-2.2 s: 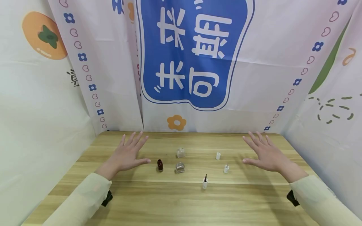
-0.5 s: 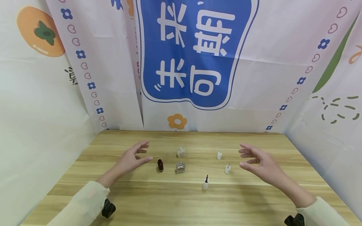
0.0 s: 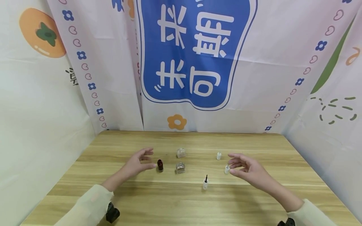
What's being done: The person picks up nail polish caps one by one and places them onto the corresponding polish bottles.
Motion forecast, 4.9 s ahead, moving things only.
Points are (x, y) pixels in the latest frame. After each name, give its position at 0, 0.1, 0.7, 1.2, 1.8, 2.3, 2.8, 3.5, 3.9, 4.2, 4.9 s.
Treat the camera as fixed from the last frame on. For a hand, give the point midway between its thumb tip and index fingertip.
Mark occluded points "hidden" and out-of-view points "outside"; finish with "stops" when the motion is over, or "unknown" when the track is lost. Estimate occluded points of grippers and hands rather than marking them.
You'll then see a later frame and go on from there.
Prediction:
dark red nail polish bottle: (160, 165) (160, 165) (160, 165) (160, 165) (161, 166) (160, 166) (161, 166) (162, 166) (161, 164) (163, 164) (172, 166)
white cap with dark red brush: (205, 185) (205, 185) (205, 185) (205, 185) (205, 184) (205, 184) (205, 185) (207, 181) (209, 175) (210, 172) (213, 168)
left hand: (150, 156) (151, 157) (155, 161) (156, 164) (155, 165) (155, 166) (156, 167) (157, 166) (157, 165) (159, 164) (168, 168)
right hand: (224, 162) (222, 164) (210, 175) (203, 179) (199, 183) (198, 185) (199, 186) (201, 182) (202, 178) (203, 175) (206, 170)

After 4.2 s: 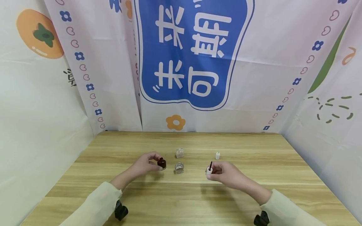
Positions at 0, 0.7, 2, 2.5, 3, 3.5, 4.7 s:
dark red nail polish bottle: (162, 164) (171, 166) (191, 170) (193, 172) (194, 173) (196, 174) (198, 174)
white cap with dark red brush: (209, 172) (212, 167) (215, 161) (213, 165) (210, 165) (208, 164) (204, 164)
left hand: (157, 165) (167, 168) (186, 172) (189, 173) (189, 174) (191, 176) (195, 174)
right hand: (202, 175) (204, 170) (206, 163) (205, 166) (203, 166) (201, 165) (198, 164)

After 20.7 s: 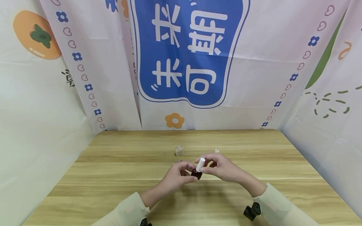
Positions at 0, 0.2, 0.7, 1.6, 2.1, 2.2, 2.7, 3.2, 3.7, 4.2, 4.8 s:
dark red nail polish bottle: (196, 174) (196, 174) (196, 174) (196, 174) (197, 175) (197, 175) (197, 174) (197, 173) (198, 170) (199, 169) (201, 166)
left hand: (192, 175) (192, 175) (192, 174) (193, 175) (194, 175) (194, 175) (193, 174) (193, 173) (194, 170) (196, 168) (198, 166)
right hand: (192, 167) (193, 167) (193, 167) (194, 164) (195, 166) (195, 166) (194, 166) (195, 164) (196, 161) (197, 159) (197, 158)

